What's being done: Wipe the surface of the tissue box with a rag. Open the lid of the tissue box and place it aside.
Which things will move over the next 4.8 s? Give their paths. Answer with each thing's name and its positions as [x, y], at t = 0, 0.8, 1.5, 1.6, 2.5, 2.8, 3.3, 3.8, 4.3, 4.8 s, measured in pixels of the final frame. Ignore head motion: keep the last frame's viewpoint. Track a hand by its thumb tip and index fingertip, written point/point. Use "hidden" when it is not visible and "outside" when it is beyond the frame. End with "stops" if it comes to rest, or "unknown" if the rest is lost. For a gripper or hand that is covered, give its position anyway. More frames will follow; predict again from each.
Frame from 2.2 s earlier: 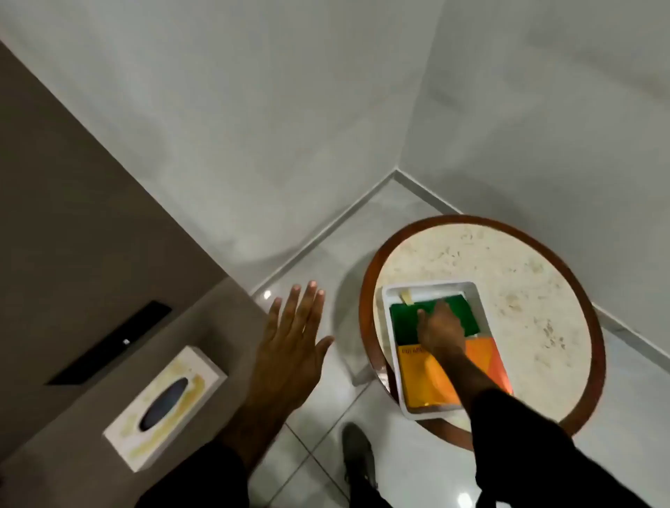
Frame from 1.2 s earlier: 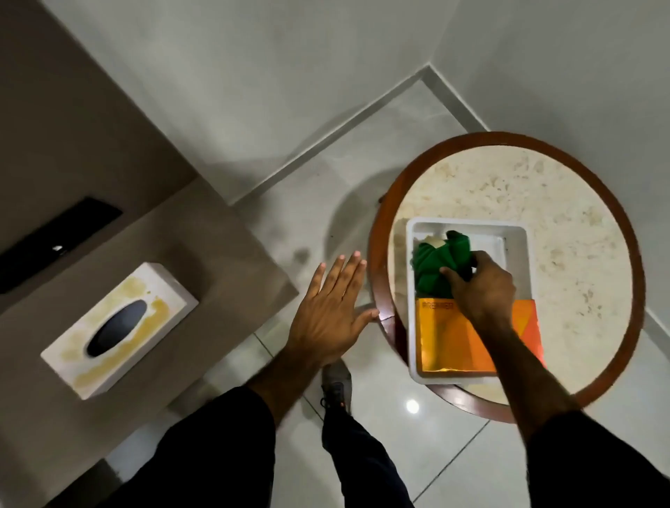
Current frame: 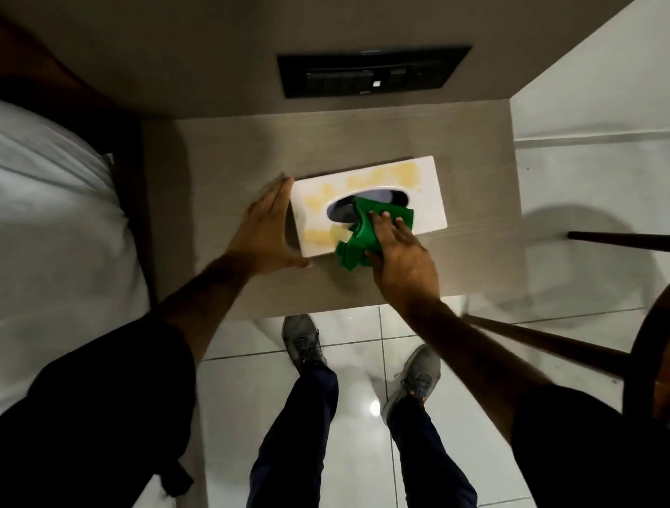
green rag: [368, 230] [410, 185] [307, 239] [308, 239] [396, 235] [395, 241] [406, 243] outside outside outside
left hand: [312, 266]/[286, 177] [312, 262]/[288, 180] [303, 253]/[288, 183] [306, 255]/[290, 183] [310, 263]/[291, 180] [313, 262]/[292, 180] [312, 264]/[295, 182] [425, 303]/[417, 209] outside outside
right hand: [371, 248]/[376, 210] [413, 198]/[410, 153] [311, 276]/[294, 229] [312, 270]/[293, 224] [390, 240]/[422, 210] [419, 221]/[423, 216] [417, 228]/[435, 239] outside outside outside

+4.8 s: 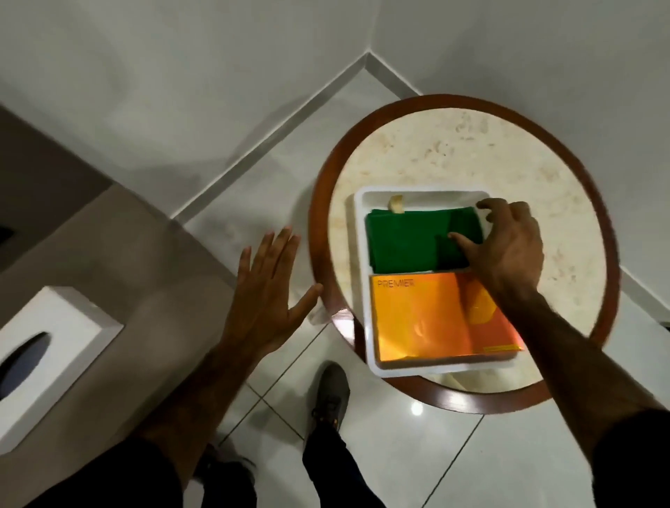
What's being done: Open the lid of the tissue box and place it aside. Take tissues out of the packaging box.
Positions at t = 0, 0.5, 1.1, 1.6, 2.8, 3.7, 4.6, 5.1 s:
white tissue box lid with oval slot: [44, 358] [44, 358] [56, 355] [69, 340] [117, 376] [50, 390] stops
orange tissue packaging box: [442, 316] [442, 316] hidden hidden hidden [458, 313] hidden hidden
left hand: [319, 285]/[295, 235] outside outside outside [12, 490]/outside [472, 363]/[458, 266] outside/[463, 416] unknown
right hand: [452, 236]/[483, 208] outside/[21, 341] [33, 319]/[77, 327] [45, 314]/[89, 302] [103, 380]/[113, 343] [504, 365]/[522, 344] unknown

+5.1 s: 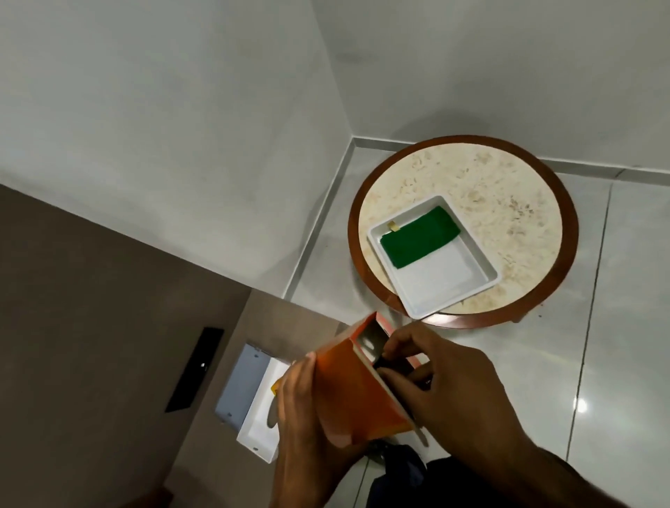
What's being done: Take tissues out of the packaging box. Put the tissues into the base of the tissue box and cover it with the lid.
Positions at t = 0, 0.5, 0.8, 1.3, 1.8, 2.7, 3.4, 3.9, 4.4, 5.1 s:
orange tissue packaging box: [354, 385] [336, 386] [332, 382] [319, 387] [332, 365] [377, 318] [439, 299] [489, 254] [489, 254] hidden
stack of white tissues: hidden [364, 382] [358, 379] [348, 406] [383, 337] [499, 220] [498, 202] [377, 274] [195, 413] [208, 393]
left hand: [377, 446]/[316, 349] [342, 399]/[287, 371] [304, 392]/[266, 362] [295, 404]/[266, 384] [332, 434]/[270, 349] [399, 341]/[368, 268] [461, 279]/[432, 234] [359, 307]/[344, 291] [205, 425]/[230, 412] [219, 401]/[223, 401]
right hand: [369, 372]/[382, 355] [351, 404]/[362, 349] [331, 403]/[351, 348] [341, 405]/[339, 381] [370, 374]/[381, 340] [513, 231]/[507, 225] [521, 214]/[518, 204] [401, 278]/[395, 266] [236, 397]/[237, 390] [239, 364]/[238, 363]

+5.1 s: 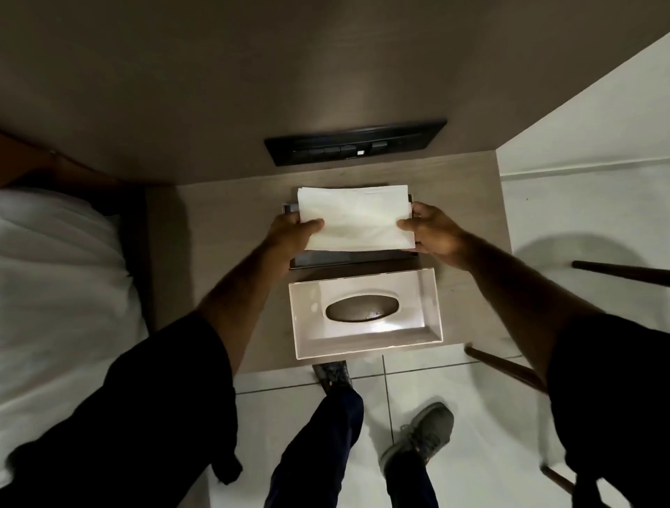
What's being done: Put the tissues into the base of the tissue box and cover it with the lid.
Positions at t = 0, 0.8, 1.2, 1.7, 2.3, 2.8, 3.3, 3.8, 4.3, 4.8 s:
white tissue box lid with oval slot: [364, 312] [364, 312] [364, 312] [366, 310] [367, 287] [356, 247] [356, 231] [353, 227] [354, 257] [352, 261]
stack of white tissues: [356, 219] [357, 227] [365, 227] [365, 227] [365, 227] [365, 227] [365, 227] [365, 227] [360, 255] [346, 262]
left hand: [322, 220]/[317, 221] [317, 234]/[303, 243] [303, 228]/[288, 226] [286, 336]/[297, 324] [282, 280]/[292, 275] [276, 240]/[283, 243] [283, 211]/[297, 223] [289, 208]/[297, 223] [299, 245]/[290, 251] [301, 254]/[294, 251]
right hand: [397, 222]/[390, 215] [391, 227]/[406, 232] [409, 223]/[419, 225] [443, 308]/[434, 302] [444, 270]/[428, 264] [434, 218]/[413, 235] [432, 210]/[417, 224] [421, 208]/[415, 229] [411, 241]/[413, 245] [361, 267]/[367, 260]

